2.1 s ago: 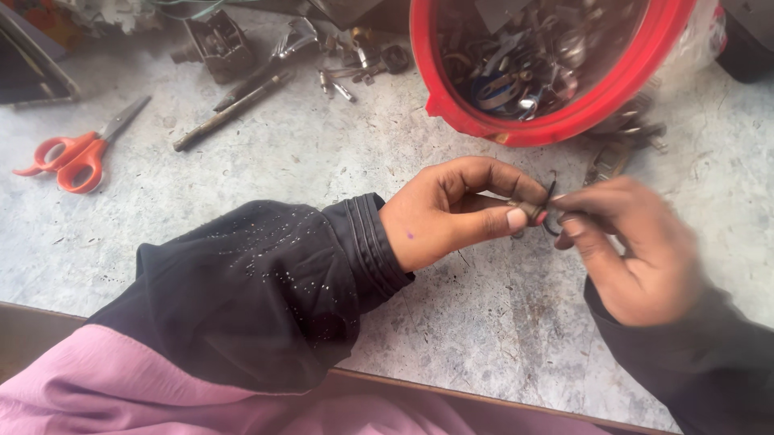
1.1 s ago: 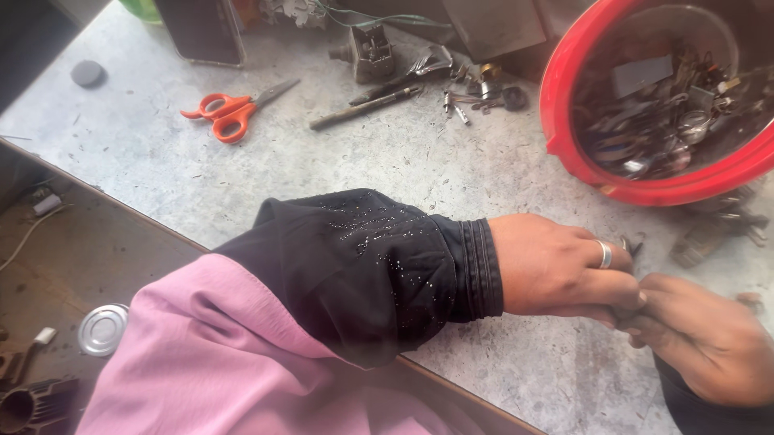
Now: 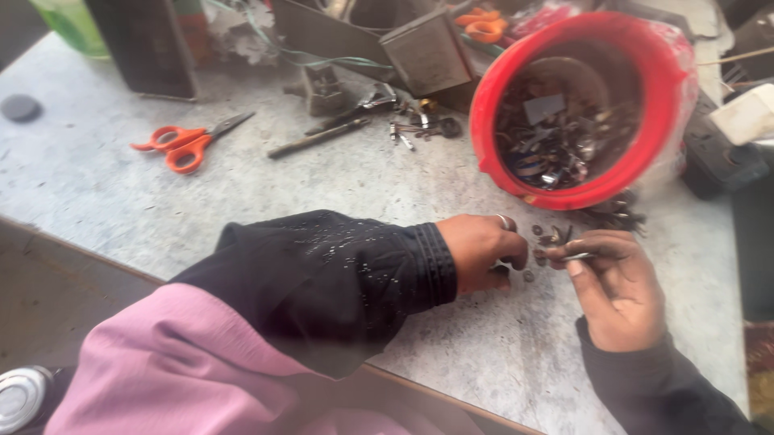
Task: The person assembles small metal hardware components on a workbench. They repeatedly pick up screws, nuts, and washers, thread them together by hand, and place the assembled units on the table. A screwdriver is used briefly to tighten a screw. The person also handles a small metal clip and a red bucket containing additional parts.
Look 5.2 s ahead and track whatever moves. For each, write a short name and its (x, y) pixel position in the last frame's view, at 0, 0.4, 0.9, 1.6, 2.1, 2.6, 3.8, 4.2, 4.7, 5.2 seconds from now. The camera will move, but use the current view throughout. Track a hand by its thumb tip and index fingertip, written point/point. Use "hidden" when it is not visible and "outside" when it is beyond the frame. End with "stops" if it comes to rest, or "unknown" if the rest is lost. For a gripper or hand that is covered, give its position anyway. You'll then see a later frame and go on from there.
long thin silver screw: (577, 256) (546, 275) (531, 286) (529, 280) (541, 274) hidden (563, 270) (559, 267) (537, 263) (515, 259)
small cylindrical brass fitting: hidden (503, 269) (496, 275) (505, 271) hidden hidden hidden (540, 256) hidden hidden
left hand: (499, 284)/(516, 265) (500, 286)/(512, 272) (499, 292)/(508, 274) (508, 291)/(512, 273) (530, 276)/(551, 249) (545, 277)/(560, 264) (544, 282)/(547, 258) (540, 278)/(548, 260) (541, 282)/(549, 267) (494, 258)/(500, 248)
right hand: (573, 266)/(577, 246) (550, 286)/(560, 264) (535, 297)/(543, 277) (531, 286)/(532, 271) (541, 286)/(541, 265) (555, 287)/(552, 265) (559, 281)/(572, 223) (576, 267)/(582, 226) (602, 250)/(605, 235) (717, 211)/(724, 196)

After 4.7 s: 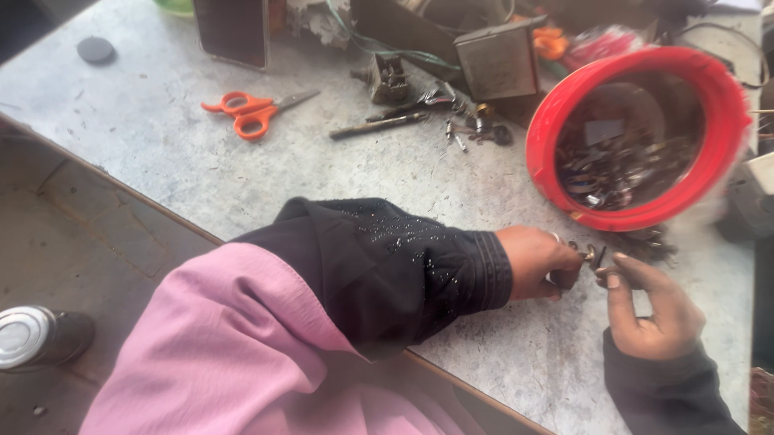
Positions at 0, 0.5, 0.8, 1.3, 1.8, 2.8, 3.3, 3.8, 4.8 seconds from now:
long thin silver screw: (552, 279) (531, 272) (528, 276) (512, 277) (527, 263) (531, 280) (506, 278) (503, 280) (509, 278)
left hand: (552, 297)/(562, 284) (511, 268)/(518, 259) (512, 265)/(519, 260) (495, 271)/(505, 266) (507, 262)/(515, 254) (510, 280)/(520, 274) (484, 278)/(495, 272) (481, 280)/(490, 274) (489, 278)/(499, 271)
right hand: (616, 276)/(622, 262) (734, 255)/(743, 241) (766, 88)/(766, 74) (718, 33)/(717, 23) (766, 32)/(760, 23) outside (570, 40)/(561, 10) (558, 48)/(538, 12) outside

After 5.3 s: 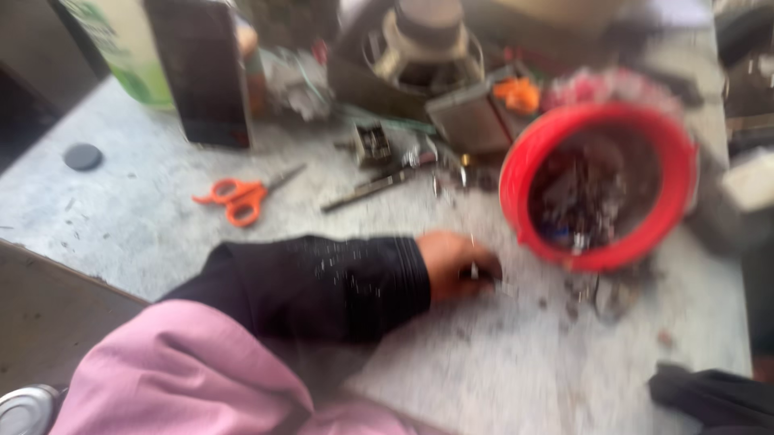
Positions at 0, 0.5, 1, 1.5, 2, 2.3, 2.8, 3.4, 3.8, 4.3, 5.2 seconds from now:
long green-handled screwdriver with yellow-taped shaft: (595, 261) outside outside (663, 389) (624, 379) (623, 382) (630, 386) (629, 386) (633, 394) (610, 398) outside
long thin silver screw: (503, 288) (496, 267) (471, 254) (525, 333) (519, 301) (516, 281) (516, 287) (519, 288) (528, 293) (530, 294) (529, 286)
left hand: (486, 288)/(497, 278) (480, 268)/(487, 258) (469, 256)/(477, 251) (514, 325)/(525, 317) (495, 315)/(513, 309) (511, 290)/(522, 283) (509, 301)/(512, 289) (510, 300)/(513, 287) (516, 302)/(520, 289) (521, 303)/(525, 295) (514, 298)/(520, 288)

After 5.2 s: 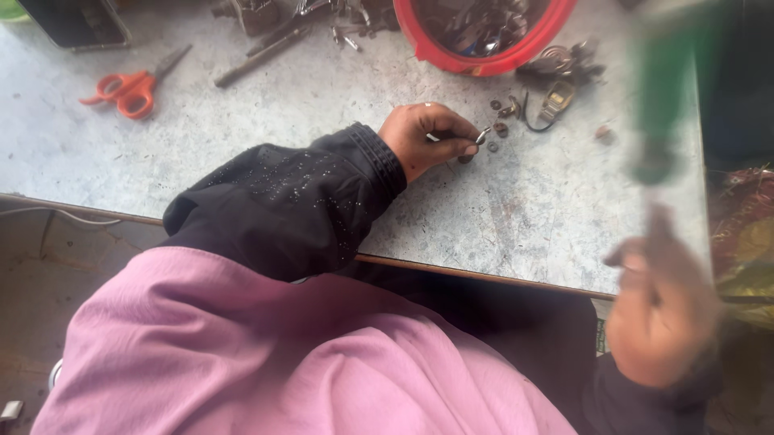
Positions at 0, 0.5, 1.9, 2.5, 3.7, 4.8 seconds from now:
long green-handled screwdriver with yellow-taped shaft: (653, 217) (631, 234) (616, 227) (648, 232) hidden (618, 64)
long thin silver screw: (483, 135) (483, 140) (478, 140) (480, 142) (471, 109) (467, 162)
small cylindrical brass fitting: (466, 157) (468, 159) hidden hidden (482, 146) (491, 162)
left hand: (470, 151)/(475, 141) (475, 154)/(477, 143) (470, 153)/(470, 144) (472, 156)/(472, 147) (472, 126)/(475, 119) (471, 173)/(483, 157)
right hand: (637, 261)/(652, 222) (614, 252)/(616, 231) (599, 246)/(592, 222) (605, 251)/(602, 210) (571, 67)/(573, 62) (507, 183)/(512, 159)

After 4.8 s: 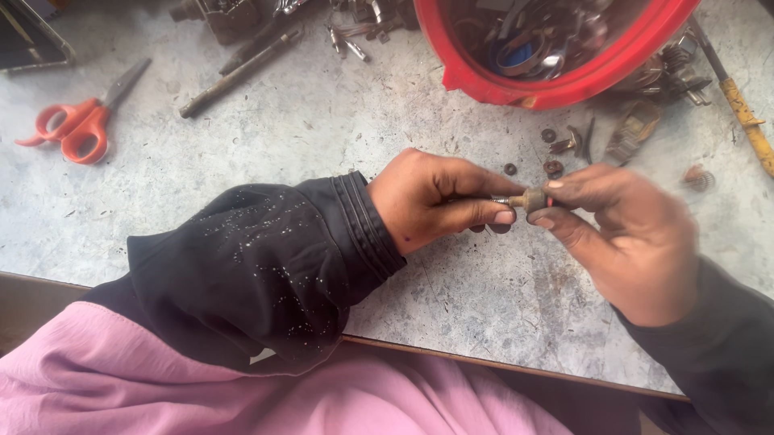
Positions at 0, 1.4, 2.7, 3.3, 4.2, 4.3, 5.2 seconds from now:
long thin silver screw: (502, 201) (503, 141) hidden hidden hidden hidden hidden
small cylindrical brass fitting: (532, 199) (600, 157) (549, 154) (547, 196) (528, 197) (523, 195) (502, 219)
left hand: (507, 218)/(522, 192) (482, 144)/(505, 151) (510, 124)/(546, 49) (532, 218)/(553, 185) (510, 213)/(521, 175) (512, 210)/(521, 175) (493, 240)/(499, 208)
right hand: (551, 225)/(561, 198) (597, 173)/(614, 146) (565, 173)/(576, 140) (573, 200)/(563, 168) (541, 212)/(537, 194) (537, 209)/(530, 200) (517, 241)/(515, 215)

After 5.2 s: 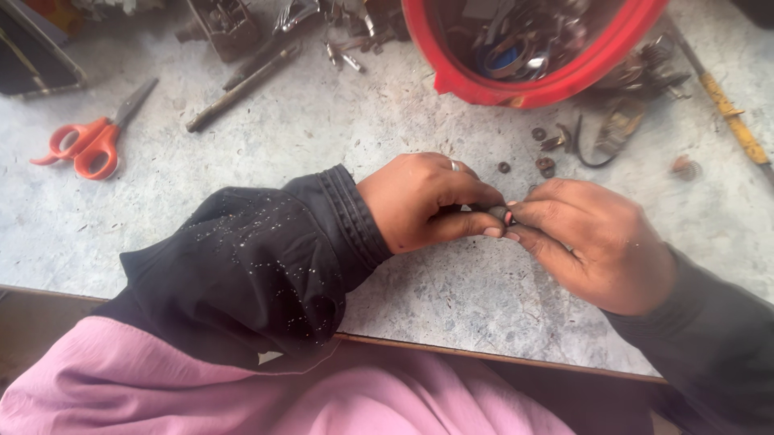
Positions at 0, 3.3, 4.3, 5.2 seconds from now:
small cylindrical brass fitting: (501, 217) hidden (503, 218) (549, 226)
right hand: (516, 238)/(513, 213) (543, 275)/(539, 239) (539, 245)/(550, 215) (595, 230)/(584, 209)

